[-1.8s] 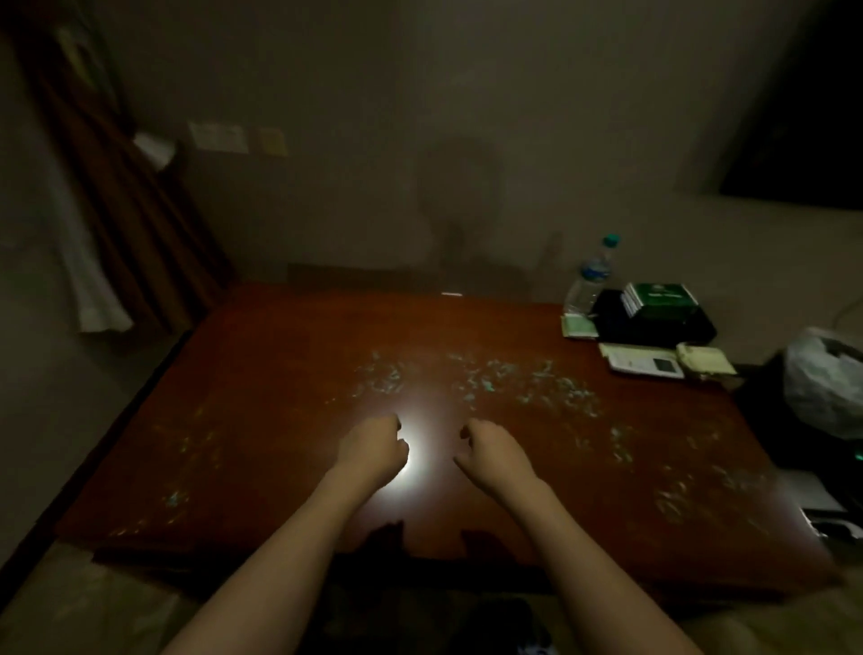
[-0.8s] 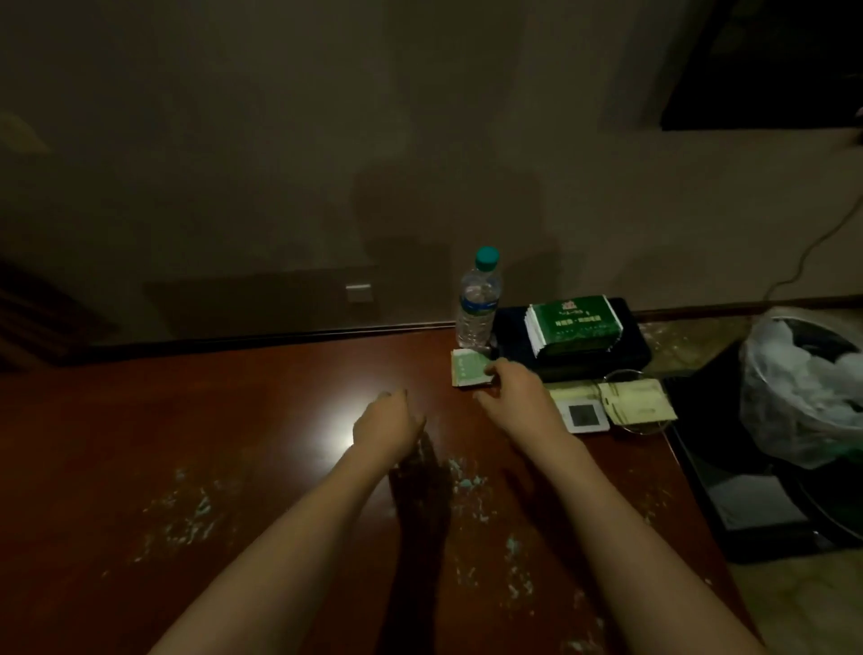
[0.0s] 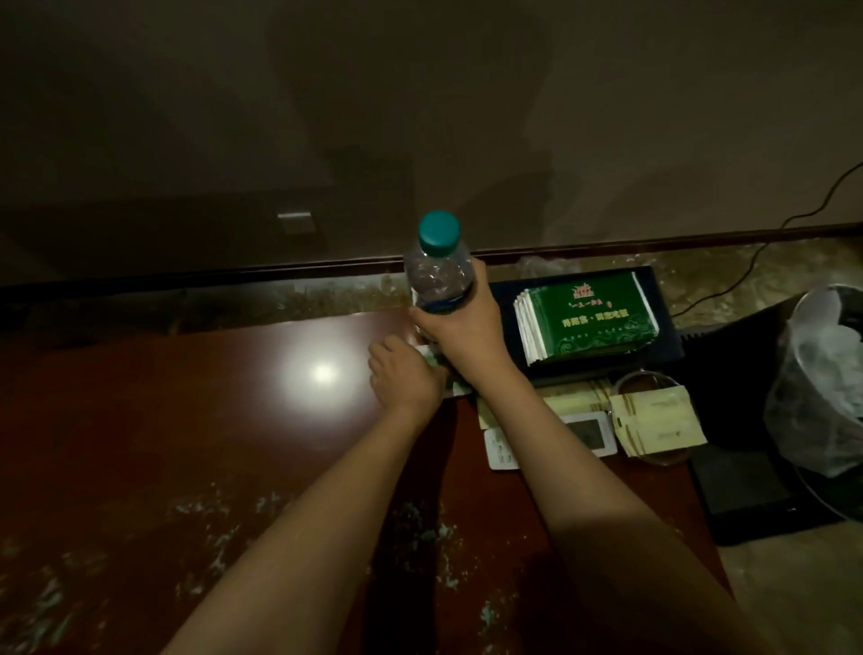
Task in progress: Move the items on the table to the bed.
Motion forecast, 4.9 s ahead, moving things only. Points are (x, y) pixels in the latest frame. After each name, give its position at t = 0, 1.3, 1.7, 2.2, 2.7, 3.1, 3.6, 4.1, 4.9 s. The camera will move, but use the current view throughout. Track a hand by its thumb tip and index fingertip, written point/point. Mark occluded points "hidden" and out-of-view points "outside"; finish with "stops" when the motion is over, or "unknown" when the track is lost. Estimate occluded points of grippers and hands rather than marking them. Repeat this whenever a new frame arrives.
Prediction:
clear water bottle with teal cap: (440, 274) hidden hidden hidden hidden hidden hidden outside outside
small light green tea sachets: (442, 367) hidden hidden hidden hidden outside outside outside outside

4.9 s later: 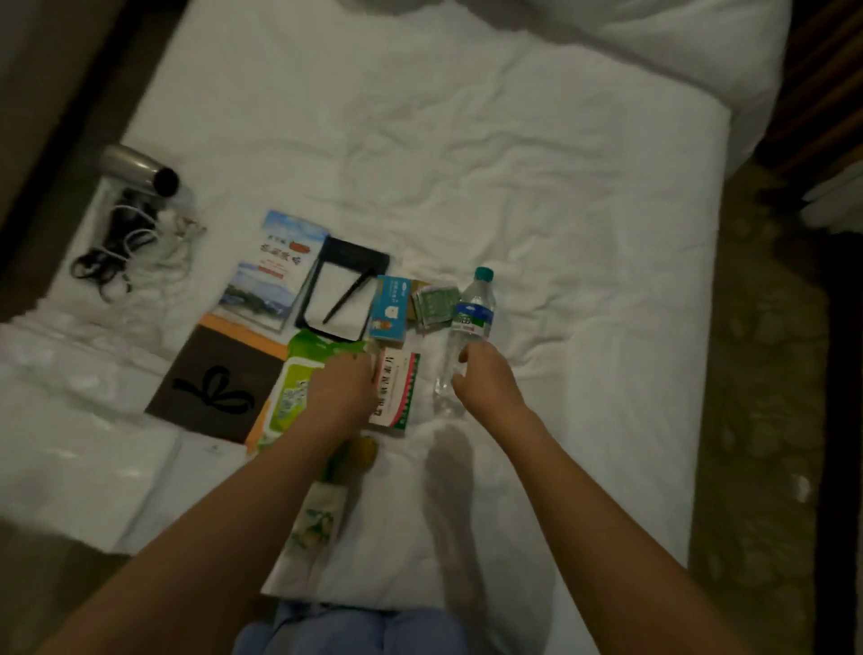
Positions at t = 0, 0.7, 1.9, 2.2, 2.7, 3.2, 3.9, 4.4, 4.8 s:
left hand: (370, 374)/(365, 363) outside unknown
right hand: (460, 370)/(461, 357) outside unknown

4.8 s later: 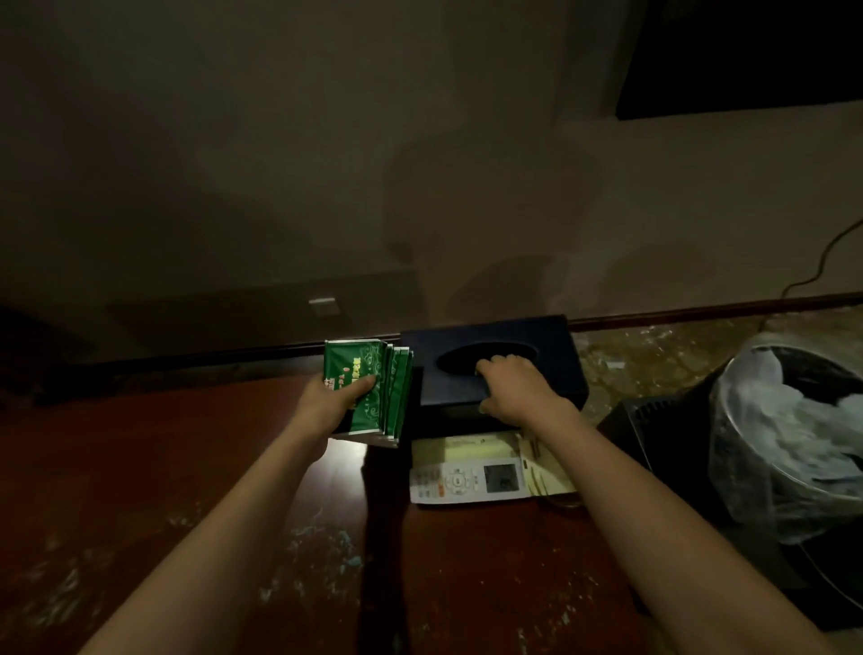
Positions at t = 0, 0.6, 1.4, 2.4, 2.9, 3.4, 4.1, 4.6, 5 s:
stack of dark green packets: (367, 390) (104, 541) hidden hidden hidden hidden hidden hidden hidden
dark tissue box: (489, 367) (352, 455) outside hidden hidden hidden hidden hidden hidden
left hand: (373, 381)/(368, 377) (88, 540)/(87, 530) unknown
right hand: (482, 393)/(478, 370) (290, 537)/(301, 480) unknown

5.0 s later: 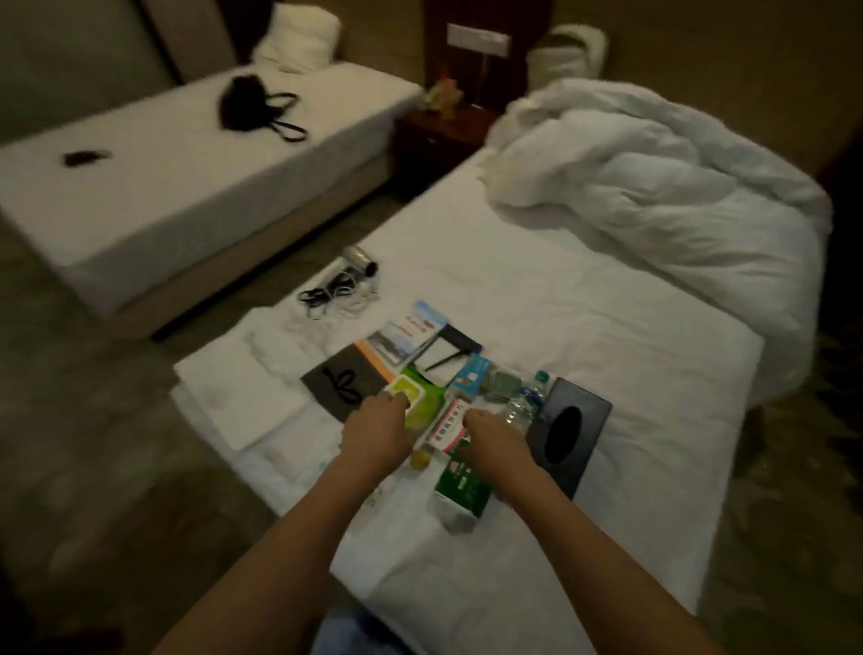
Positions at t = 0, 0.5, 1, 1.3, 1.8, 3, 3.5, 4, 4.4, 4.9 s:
left hand: (413, 421)/(405, 397) (104, 527)/(106, 524) outside outside outside outside outside unknown
right hand: (451, 442)/(460, 423) (166, 515)/(182, 479) outside outside outside outside outside unknown

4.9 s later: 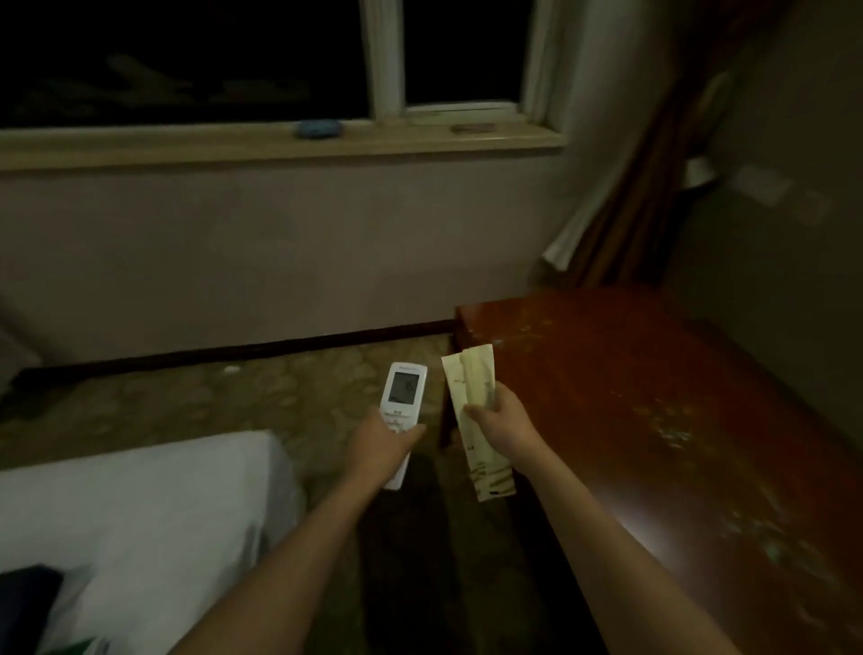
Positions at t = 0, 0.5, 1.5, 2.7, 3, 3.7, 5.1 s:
white remote control: (399, 421) (141, 479) (85, 609) (97, 617) stops
long pale yellow packets: (479, 421) (228, 411) (117, 552) (118, 579) stops
left hand: (424, 428)/(400, 415) (171, 460)/(144, 486) (94, 581)/(80, 625) outside outside outside outside
right hand: (465, 402)/(471, 384) (207, 402)/(206, 393) (100, 553)/(106, 556) outside outside outside outside

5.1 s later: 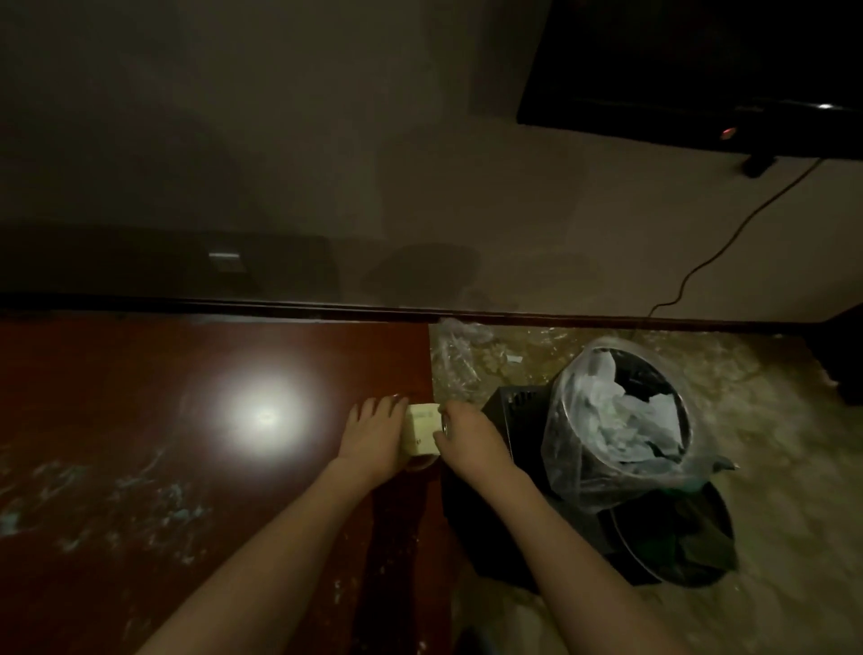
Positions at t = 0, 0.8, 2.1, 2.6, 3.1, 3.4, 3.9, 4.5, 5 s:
small pale yellow packets: (419, 428) (301, 458) hidden hidden hidden hidden hidden outside outside
round glass ashtray: (419, 454) (382, 458) hidden hidden hidden hidden outside outside outside
left hand: (432, 451)/(408, 388) (324, 474)/(271, 461) unknown
right hand: (437, 427)/(438, 405) (407, 439)/(391, 427) unknown

